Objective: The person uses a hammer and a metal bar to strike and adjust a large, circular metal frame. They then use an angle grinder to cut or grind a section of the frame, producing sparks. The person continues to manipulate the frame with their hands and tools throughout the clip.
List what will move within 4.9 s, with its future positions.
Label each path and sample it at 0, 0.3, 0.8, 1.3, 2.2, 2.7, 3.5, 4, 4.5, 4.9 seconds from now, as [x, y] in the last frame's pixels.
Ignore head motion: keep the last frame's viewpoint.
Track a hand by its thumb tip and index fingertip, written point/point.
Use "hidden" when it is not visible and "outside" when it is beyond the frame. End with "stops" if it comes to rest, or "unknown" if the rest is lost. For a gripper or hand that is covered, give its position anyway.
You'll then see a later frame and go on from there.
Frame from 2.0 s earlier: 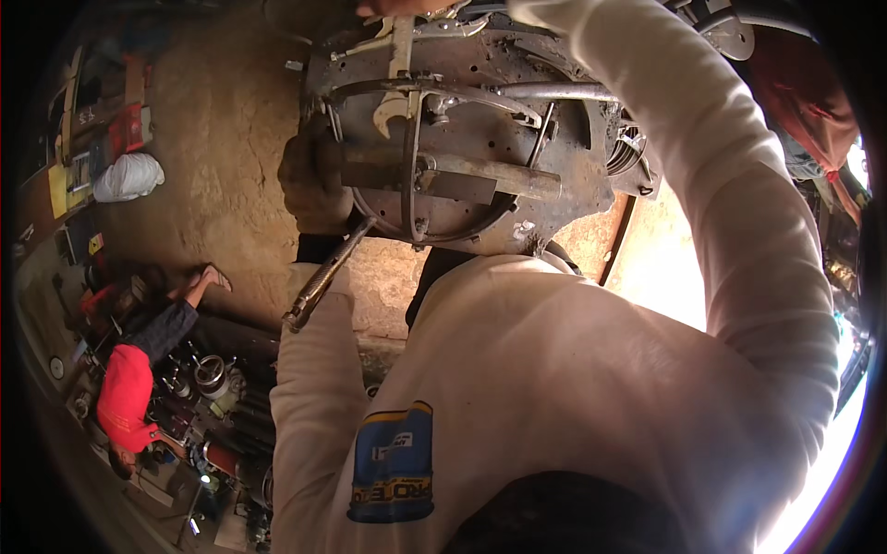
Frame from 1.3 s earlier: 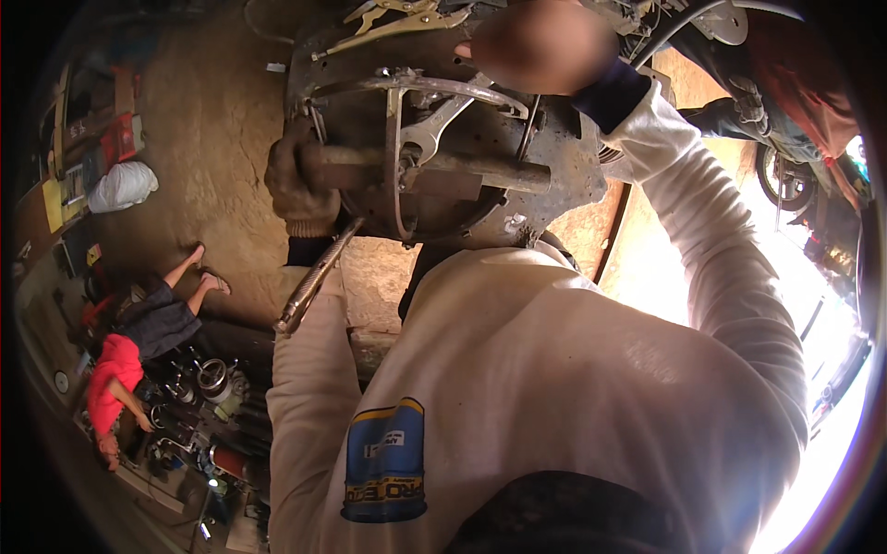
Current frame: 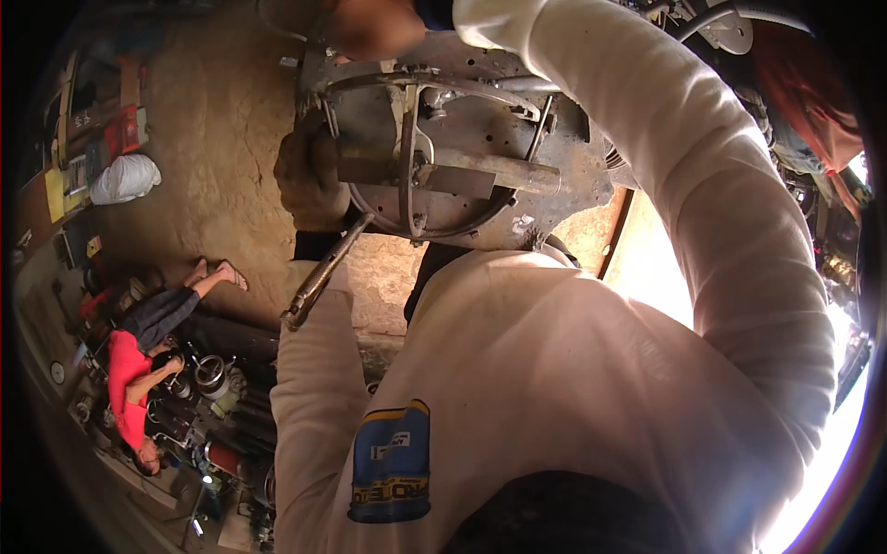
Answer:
large silver open-end wrench: [406, 100] [425, 77] [466, 58] [468, 107] [459, 110] [417, 57] [433, 71] stops
locking pliers with red release lever: [413, 19] [413, 19] [413, 19] [413, 19] [413, 19] [413, 19] [383, 24] [477, 41] [542, 355] [544, 297]
left hand: [324, 135]/[321, 114] [324, 136]/[320, 117] [326, 138]/[325, 120] [329, 137]/[326, 133] [327, 136]/[318, 114] [329, 132]/[320, 112] [330, 129]/[321, 111] [290, 144]/[288, 115] [512, 402]/[524, 380] [565, 328]/[563, 274]
right hand: [341, 48]/[361, 27] [409, 9]/outside [497, 20]/[540, 23] [488, 58]/[535, 50] [456, 57]/[497, 50] [416, 11]/outside [419, 37]/outside [510, 75]/outside [589, 305]/[556, 286] [569, 325]/[624, 290]

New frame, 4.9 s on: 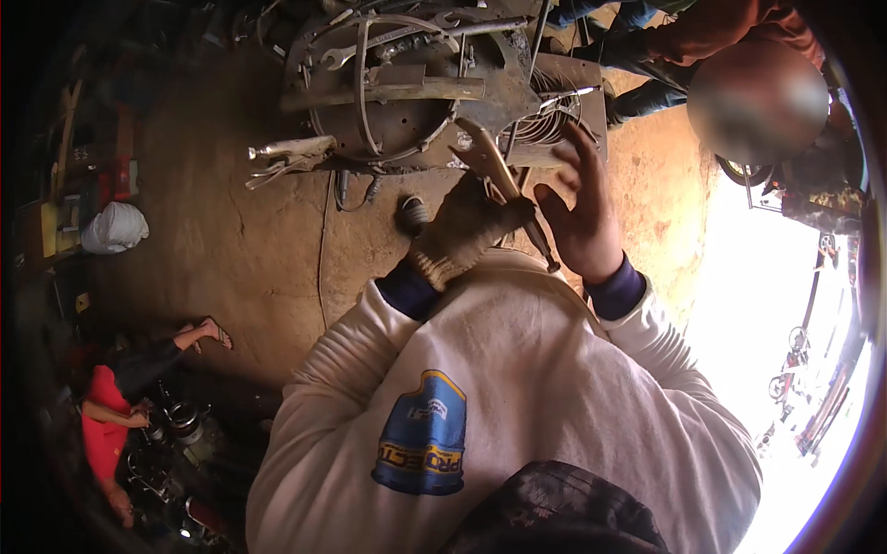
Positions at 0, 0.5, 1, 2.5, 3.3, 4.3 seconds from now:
locking pliers with red release lever: [499, 177] [474, 175] [463, 170] [445, 162] [436, 159] [448, 170]
left hand: [534, 211]/[517, 173] [486, 166]/[505, 167] [469, 155]/[493, 187] [458, 172]/[480, 176] [474, 155]/[491, 185] [469, 175]/[485, 154]
right hand: [532, 192]/[565, 129] [498, 214]/[490, 184] [484, 198]/[476, 216] [466, 226]/[471, 239] [456, 216]/[465, 227] [519, 37]/[526, 33]

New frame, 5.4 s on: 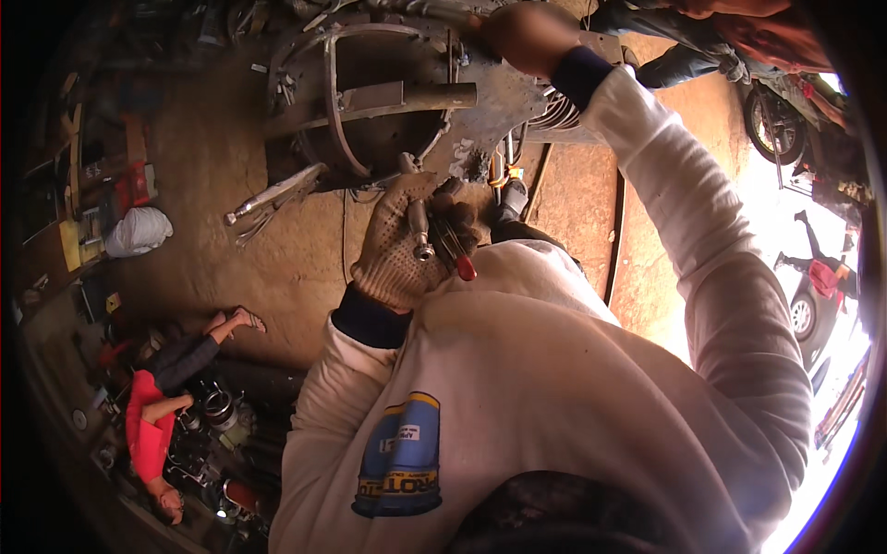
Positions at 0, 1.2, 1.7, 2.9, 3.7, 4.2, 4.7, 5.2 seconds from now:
locking pliers with red release lever: [427, 222] [422, 225] [431, 225] [418, 215] [412, 212] [410, 192] [392, 180] [399, 178]
ball-peen hammer with metal handle: [450, 15] [488, 161] [525, 151] [448, 15] stops
left hand: [421, 177]/[441, 186] [414, 176]/[446, 191] [429, 179]/[448, 186] [444, 170]/[459, 181] [433, 165]/[460, 204] [451, 159]/[481, 209] [426, 177]/[479, 183] [443, 182]/[471, 196]
right hand: [485, 44]/[491, 37] [519, 207]/[517, 171] [543, 191]/[545, 160] [443, 258]/[476, 239] [454, 260]/[458, 195] [448, 213]/[465, 228] [462, 242]/[472, 254] [446, 198]/[463, 209]

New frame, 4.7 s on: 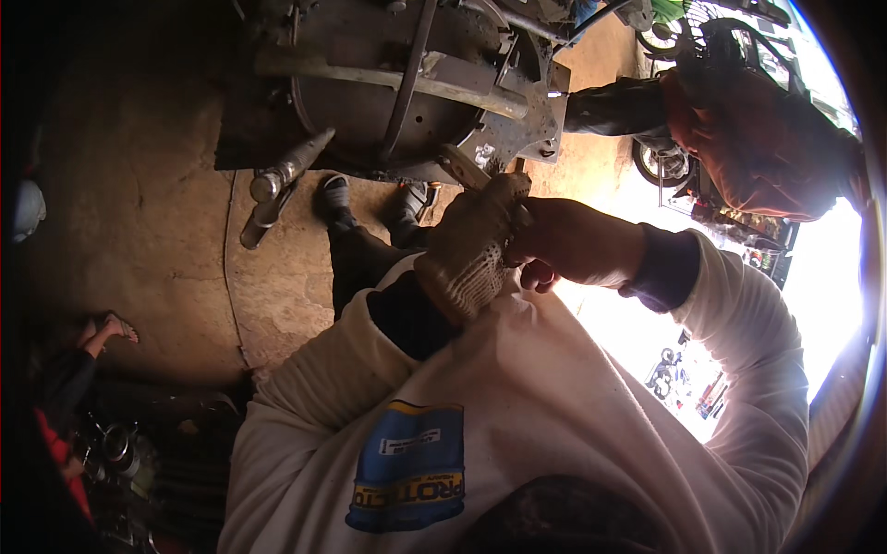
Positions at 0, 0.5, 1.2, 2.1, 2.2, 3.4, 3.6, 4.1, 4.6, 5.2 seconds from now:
locking pliers with red release lever: [478, 180] [475, 179] [521, 211] stops
left hand: [492, 182]/[539, 200] [489, 188]/[502, 207] [379, 160]/[387, 149] [360, 157]/[369, 121] [361, 157]/[364, 122] [350, 157]/[356, 135] [359, 169]/[373, 145] [342, 304]/[343, 287] [362, 219]/[363, 186] [366, 188]/[389, 139]
right hand: [510, 255]/[511, 267] [504, 209]/[491, 218] [504, 317]/[488, 309] [407, 365]/[402, 366] [406, 364]/[402, 367] [398, 367]/[398, 373] [398, 367]/[397, 372] [400, 363]/[400, 368] [418, 337]/[417, 340] [571, 84]/[575, 70]

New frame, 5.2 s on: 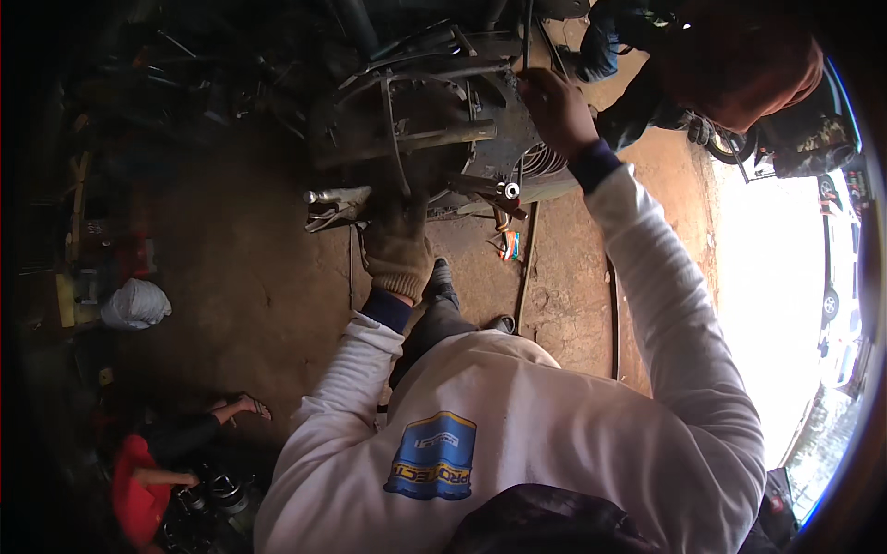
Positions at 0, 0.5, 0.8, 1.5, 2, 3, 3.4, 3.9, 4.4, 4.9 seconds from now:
ball-peen hammer with metal handle: [468, 71] [457, 83] [445, 86] [627, 223] [472, 254] [499, 267] [563, 262] [586, 315] [589, 325] [582, 322]
left hand: [420, 234]/[419, 192] [424, 241]/[428, 198] [426, 241]/[428, 198] [426, 237]/[430, 193] [416, 230]/[422, 198] [417, 232]/[422, 197] [418, 230]/[419, 199] [398, 221]/[402, 185] [430, 210]/[389, 165] [501, 164]/[475, 143]
right hand: [517, 93]/[519, 82] [482, 83]/[469, 78] [468, 85]/[460, 81] [609, 258]/[605, 260] [483, 280]/[492, 266] [516, 293]/[522, 285] [564, 292]/[563, 295] [586, 340]/[581, 348] stops

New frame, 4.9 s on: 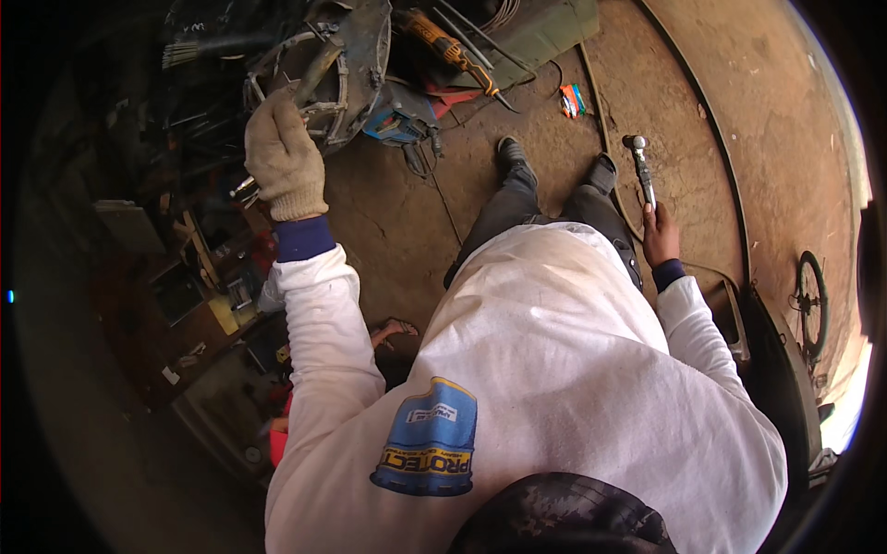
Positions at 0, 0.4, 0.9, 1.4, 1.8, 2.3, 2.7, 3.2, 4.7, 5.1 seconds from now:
ball-peen hammer with metal handle: [643, 173] [643, 171] [644, 162] [652, 169] [619, 117] outside outside [322, 25] [315, 42] [298, 55]
left hand: [281, 101]/[281, 92] [282, 104]/[285, 94] [308, 154]/[293, 140] [360, 140]/[340, 108] [367, 135]/[341, 106] [365, 180]/[352, 165] [311, 198]/[305, 191] [279, 143]/[282, 137] [305, 209]/[304, 209] [326, 219]/[333, 220]
right hand: [647, 204]/[650, 216] [648, 202]/[650, 214] [650, 193]/[655, 205] [658, 197]/[663, 210] [634, 151]/[641, 159] outside outside [328, 12]/[323, 5] [330, 17]/[338, 7] [309, 37]/[315, 30]

